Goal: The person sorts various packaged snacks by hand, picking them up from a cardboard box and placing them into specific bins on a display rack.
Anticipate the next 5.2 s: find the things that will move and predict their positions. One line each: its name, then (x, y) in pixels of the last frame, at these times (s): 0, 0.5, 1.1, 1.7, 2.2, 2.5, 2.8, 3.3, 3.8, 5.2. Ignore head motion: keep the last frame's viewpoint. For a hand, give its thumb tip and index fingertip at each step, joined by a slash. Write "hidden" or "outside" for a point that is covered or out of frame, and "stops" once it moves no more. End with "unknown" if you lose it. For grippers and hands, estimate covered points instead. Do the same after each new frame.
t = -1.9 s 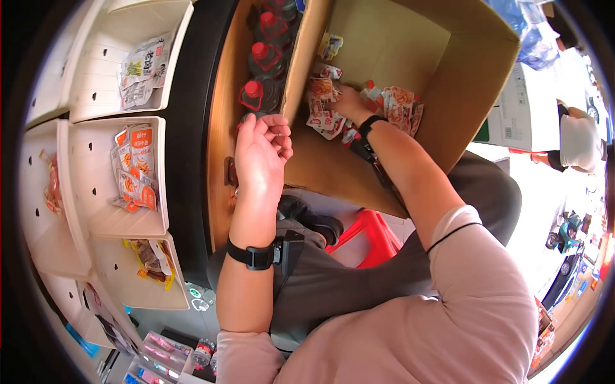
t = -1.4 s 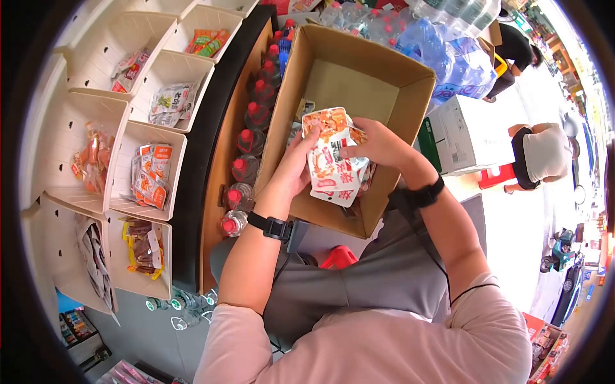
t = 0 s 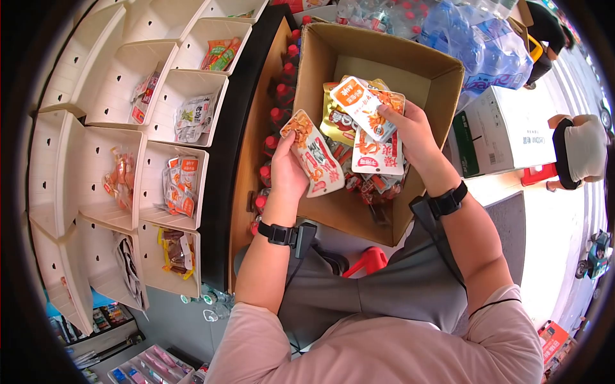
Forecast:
white and red snack pouch: (312, 154) (336, 166) (302, 157) (306, 121) (291, 139) (283, 147) (298, 150) (273, 153) (320, 186) (318, 173)
white and red snack pouch: (379, 144) (373, 163) (384, 140) (364, 172) (366, 183) (372, 176) (380, 155) (377, 153) (373, 154) (363, 182)
bunch of yellow snack packets: (340, 115) (345, 108) (352, 113) (328, 162) (323, 169) (330, 158) (342, 139) (338, 138) (309, 141) (291, 132)
white and orange snack packet: (363, 108) (332, 125) (318, 143) (250, 137) (180, 185) stops
left hand: (292, 133)/(299, 122) (324, 140)/(328, 131) (279, 139)/(283, 131) (221, 154)/(224, 142) (288, 155)/(310, 148) (284, 149)/(287, 137) (288, 148)/(294, 134) (268, 156)/(227, 140) (304, 151)/(304, 139) (283, 146)/(294, 131)
right hand: (382, 107)/(378, 101) (357, 121)/(354, 120) (386, 100)/(376, 106) (347, 134)/(343, 138) (348, 139)/(340, 142) (353, 134)/(347, 137) (370, 111)/(367, 111) (370, 111)/(362, 115) (362, 116)/(359, 122) (337, 159)/(333, 158)

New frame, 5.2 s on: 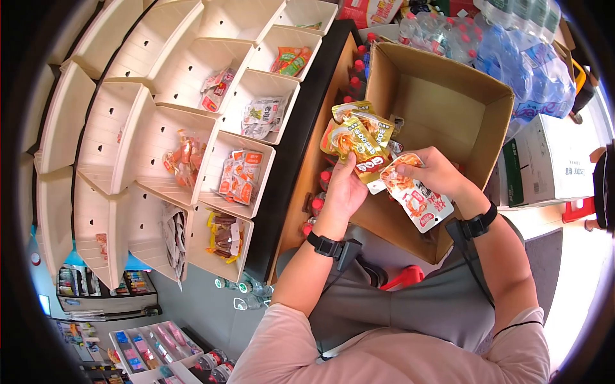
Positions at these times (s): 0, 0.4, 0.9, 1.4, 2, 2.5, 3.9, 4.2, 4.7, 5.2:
white and red snack pouch: (379, 180) (371, 140) (405, 113) (407, 108) (377, 124) (400, 165) (355, 162) (371, 178) (346, 162) (351, 160)
white and red snack pouch: (417, 194) (422, 184) (430, 165) (436, 158) (422, 168) (419, 178) (362, 167) (378, 183) (342, 168) (345, 164)
bunch of yellow snack packets: (358, 140) (342, 151) (329, 137) (248, 15) (250, 32) stops
white and red snack pouch: hidden hidden hidden hidden hidden hidden (435, 136) (371, 145) (328, 156) (335, 151)
left hand: (351, 152)/(360, 140) (334, 155)/(348, 140) (318, 149)/(329, 137) (226, 16)/(244, 12) (354, 129)/(378, 131) (401, 161)/(411, 159) (353, 154)/(360, 153) (353, 148)/(369, 149) (333, 151)/(330, 145) (341, 149)/(340, 145)
right hand: (397, 169)/(393, 169) (407, 155)/(402, 155) (425, 134)/(427, 130) (428, 132)/(431, 127) (408, 138)/(408, 137) (418, 135)/(417, 136) (430, 137)/(432, 135) (378, 159)/(379, 147) (442, 160)/(445, 155) (450, 178)/(455, 176)

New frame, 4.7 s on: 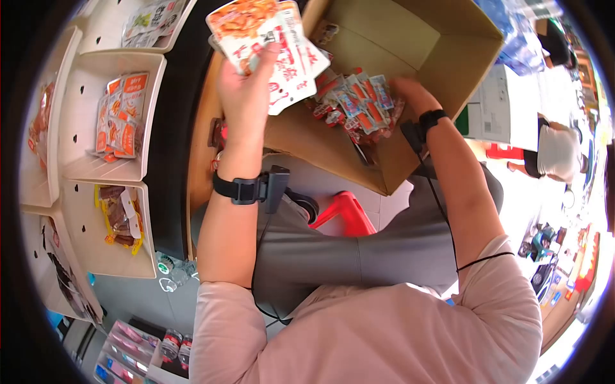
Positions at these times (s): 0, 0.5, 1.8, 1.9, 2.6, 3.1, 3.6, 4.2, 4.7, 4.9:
white and red snack pouch: (293, 62) (302, 62) (371, 124) (347, 133) hidden hidden hidden hidden hidden hidden
white and red snack pouch: (286, 72) (290, 68) (361, 128) (335, 146) hidden hidden hidden hidden hidden hidden
white and red snack pouch: (261, 53) (274, 47) (348, 102) (313, 123) hidden hidden hidden hidden hidden hidden
left hand: (275, 44)/(265, 37) (285, 42)/(279, 38) (359, 103)/(353, 80) (329, 127)/(320, 95) unknown
right hand: (392, 77)/(394, 73) (389, 98)/(393, 96) (409, 65)/(414, 21) (423, 45)/(431, 10) (398, 49)/(399, 22) (444, 49)/(437, 26) (430, 43)/(423, 25) (382, 75)/(384, 67) (321, 64)/(326, 56) (324, 56)/(328, 53)

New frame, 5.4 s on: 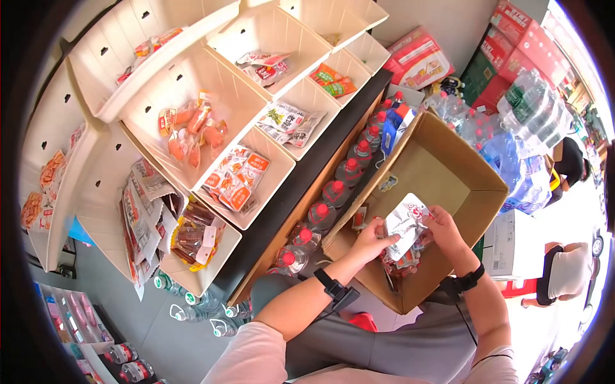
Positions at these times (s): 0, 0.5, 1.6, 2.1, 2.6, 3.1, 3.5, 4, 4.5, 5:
silver snack packet: (406, 225) (310, 31) hidden hidden hidden hidden hidden hidden hidden hidden
blue and white crab stick packet: hidden hidden (417, 233) (385, 216) (368, 226) (368, 226) (376, 229) (386, 237) (383, 231) (384, 232)
bunch of crab stick packets: hidden hidden hidden hidden (405, 233) (406, 233) (425, 216) (422, 217) stops
clear sausage packet with yellow label: hidden hidden hidden hidden hidden hidden (428, 251) (396, 241) (393, 234) (404, 218)
left hand: (397, 236)/(391, 221) (387, 225)/(389, 225) (378, 237)/(374, 237) (389, 224)/(369, 218) (376, 216)/(376, 217) (379, 216)/(378, 216) (386, 217)/(388, 218) (402, 231)/(405, 226) (396, 226)/(399, 220) (399, 224)/(400, 217)
right hand: (423, 218)/(422, 216) (334, 56)/(340, 33) (389, 246)/(398, 235) (391, 223)/(388, 216) (396, 253)/(411, 238) (414, 247)/(416, 232) (423, 232)/(429, 212) (418, 223)/(423, 208) (419, 227)/(417, 221) (422, 221)/(419, 211)

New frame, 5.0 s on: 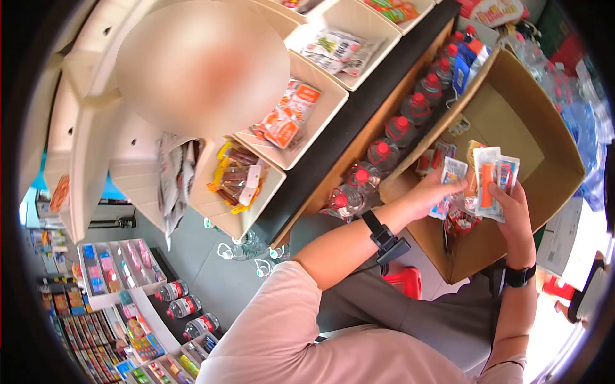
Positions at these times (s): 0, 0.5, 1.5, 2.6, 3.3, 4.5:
blue and white crab stick packet: (448, 187) (418, 167) (278, 163) (457, 193) (461, 191) (430, 181)
bunch of crab stick packets: (493, 182) (504, 177) (500, 182) (499, 188) (458, 186) (431, 181)
clear sausage packet with yellow label: (473, 175) (437, 124) (217, 119) (228, 64) stops
left hand: (466, 182)/(468, 173) (451, 169)/(443, 139) (267, 127)/(249, 125) (461, 161)/(469, 164) (469, 169)/(474, 171) (441, 170)/(437, 162)
right hand: (493, 184)/(491, 170) (504, 181)/(501, 165) (505, 186)/(503, 165) (506, 194)/(501, 176) (474, 199)/(471, 179) (472, 184)/(474, 173)

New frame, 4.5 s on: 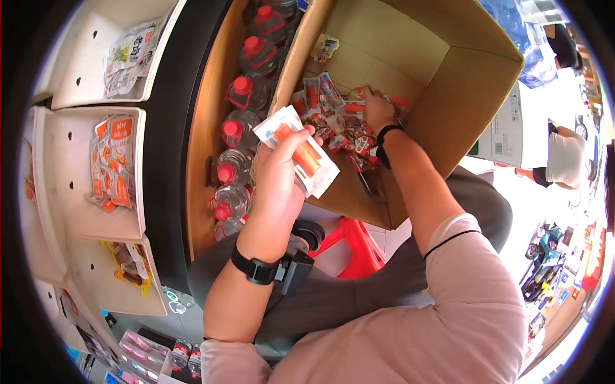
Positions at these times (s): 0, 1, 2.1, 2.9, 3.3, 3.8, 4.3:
blue and white crab stick packet: (295, 154) (351, 170) (279, 161) (283, 158) (282, 157) (285, 162) (287, 163)
bunch of crab stick packets: (298, 151) (357, 168) (284, 155) (288, 151) (287, 151) (290, 156) (292, 157)
blue and white crab stick packet: hidden (422, 138) (287, 165) (289, 163) (287, 163) (290, 167) (293, 168)
left hand: (304, 132)/(296, 119) (351, 136)/(360, 130) (292, 143)/(282, 127) (296, 140)/(288, 128) (296, 144)/(287, 131) (299, 149)/(291, 136) (301, 150)/(291, 135)
right hand: (368, 106)/(365, 92) (421, 142)/(401, 112) (381, 115)/(391, 104) (351, 101)/(367, 87) (325, 86)/(326, 74) (305, 103)/(316, 97) (285, 124)/(298, 96)

